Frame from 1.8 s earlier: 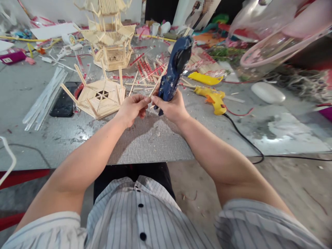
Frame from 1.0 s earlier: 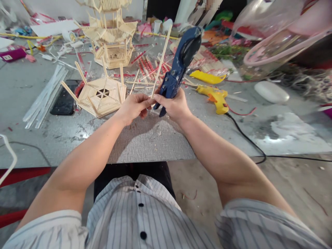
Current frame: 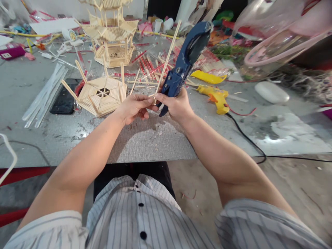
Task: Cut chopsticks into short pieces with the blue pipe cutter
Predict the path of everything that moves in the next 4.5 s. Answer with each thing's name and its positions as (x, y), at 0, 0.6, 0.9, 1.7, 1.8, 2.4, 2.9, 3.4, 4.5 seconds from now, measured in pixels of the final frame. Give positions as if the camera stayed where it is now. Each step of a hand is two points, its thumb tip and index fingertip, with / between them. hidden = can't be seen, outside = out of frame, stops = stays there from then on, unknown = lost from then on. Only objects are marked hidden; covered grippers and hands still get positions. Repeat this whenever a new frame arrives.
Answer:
blue pipe cutter: (183, 66) (181, 69) (178, 71) (159, 84) (159, 85) (156, 91) (156, 91) (155, 90) (160, 104)
pair of wooden chopsticks: (168, 61) (166, 55) (167, 55) (137, 43) (143, 43) (169, 45) (165, 45) (164, 42) (157, 69)
left hand: (155, 99)/(157, 103) (157, 102)/(156, 104) (158, 104)/(157, 105) (142, 90)/(142, 91) (142, 90)/(142, 91) (144, 95)/(143, 97) (144, 94)/(143, 96) (143, 89)/(142, 93) (140, 93)/(138, 101)
right hand: (152, 95)/(159, 91) (151, 99)/(158, 92) (150, 100)/(158, 93) (161, 101)/(162, 80) (163, 102)/(162, 80) (164, 104)/(160, 84) (164, 103)/(162, 88) (161, 106)/(160, 101) (157, 115)/(158, 112)

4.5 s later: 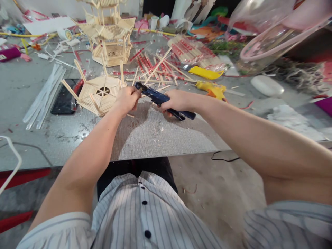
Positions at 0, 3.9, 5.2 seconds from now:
blue pipe cutter: (161, 100) (143, 56) (139, 57)
pair of wooden chopsticks: (157, 66) (154, 50) (152, 49)
left hand: (141, 90)/(139, 99) (147, 77)/(147, 76) (148, 75)/(144, 73)

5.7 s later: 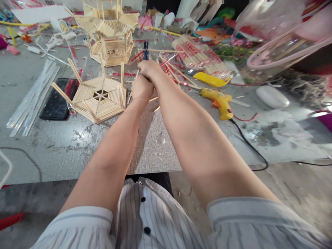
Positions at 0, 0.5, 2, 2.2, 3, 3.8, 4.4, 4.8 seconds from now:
blue pipe cutter: (146, 57) (171, 47) (167, 56) (173, 45) (153, 85) (148, 88) (151, 89) (151, 89)
pair of wooden chopsticks: (162, 51) (201, 30) (190, 39) outside (193, 40) (176, 36) (188, 47) (187, 48)
left hand: (149, 81)/(147, 78) (169, 88)/(160, 64) (163, 104)/(154, 77) (161, 80)/(161, 69) (142, 87)/(140, 90) (137, 89)/(135, 92) (141, 94)/(138, 99) (142, 95)/(140, 99)

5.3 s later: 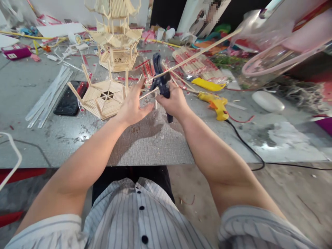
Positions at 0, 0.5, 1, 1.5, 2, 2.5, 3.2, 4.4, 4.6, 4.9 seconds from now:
blue pipe cutter: (161, 82) (161, 82) (156, 78) (163, 77) (165, 84) (173, 91) (164, 107) (163, 105) stops
pair of wooden chopsticks: (195, 57) hidden hidden hidden hidden hidden hidden (144, 97) (146, 96) (146, 96)
short chopstick piece: hidden hidden hidden hidden (158, 60) (159, 47) (148, 86) (153, 82) (155, 82) (157, 80)
left hand: (152, 104)/(149, 82) (148, 98)/(147, 91) (144, 91)/(145, 89) (143, 85)/(151, 86) unknown
right hand: (156, 97)/(152, 84) (156, 92)/(148, 91) (157, 87)/(141, 95) (152, 105)/(150, 103) (174, 109)/(169, 115) (182, 120)/(175, 125) (160, 113)/(166, 118) (165, 114)/(160, 118) (168, 115)/(159, 118) (168, 114)/(159, 119)

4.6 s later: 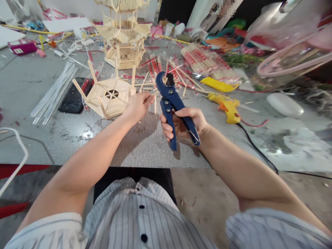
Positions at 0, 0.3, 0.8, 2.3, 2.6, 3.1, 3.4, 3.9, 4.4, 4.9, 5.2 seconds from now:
blue pipe cutter: (173, 104) (174, 103) (180, 100) (181, 87) (180, 87) (178, 89) (178, 89) (172, 95) (177, 105) (212, 72) (202, 77)
pair of wooden chopsticks: (153, 95) (154, 94) (152, 89) (159, 91) (158, 92) (158, 93) (158, 93) (155, 95) (150, 101) (164, 97) (168, 103)
short chopstick piece: (165, 80) (167, 78) hidden (177, 80) (174, 79) (174, 79) (174, 79) hidden hidden hidden hidden
left hand: (153, 96)/(150, 106) (155, 96)/(152, 106) (150, 89)/(151, 99) (158, 95)/(160, 102) (157, 95)/(160, 102) (157, 95)/(158, 104) (156, 95)/(158, 104) (154, 100)/(154, 108) (150, 106)/(149, 111) (159, 103)/(157, 110) (163, 107)/(160, 116)
right hand: (177, 116)/(167, 119) (177, 115)/(167, 120) (186, 118)/(172, 117) (180, 104)/(190, 83) (181, 103)/(191, 84) (180, 105)/(186, 89) (179, 106)/(186, 90) (174, 111)/(179, 103) (169, 114)/(176, 112) (178, 96)/(183, 94) (172, 101)/(180, 97)

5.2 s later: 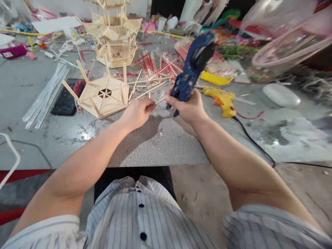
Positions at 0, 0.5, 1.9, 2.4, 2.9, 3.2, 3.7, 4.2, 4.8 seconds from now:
blue pipe cutter: (190, 73) (213, 63) (162, 98) (162, 95) (162, 95) (162, 95) (162, 95) (162, 95) (165, 100)
pair of wooden chopsticks: (160, 101) (165, 98) hidden hidden (144, 57) (158, 71) (165, 71) (163, 68) (152, 49)
short chopstick piece: hidden hidden (129, 119) (130, 118) (149, 80) (149, 87) (148, 92) (147, 92) (140, 82)
right hand: (163, 99)/(171, 94) (173, 92)/(181, 89) (159, 106)/(167, 93) (132, 116)/(134, 113) (148, 91)/(142, 87) (147, 84)/(148, 88) (154, 77)/(158, 84) (146, 87)/(151, 93) (169, 109)/(176, 109)

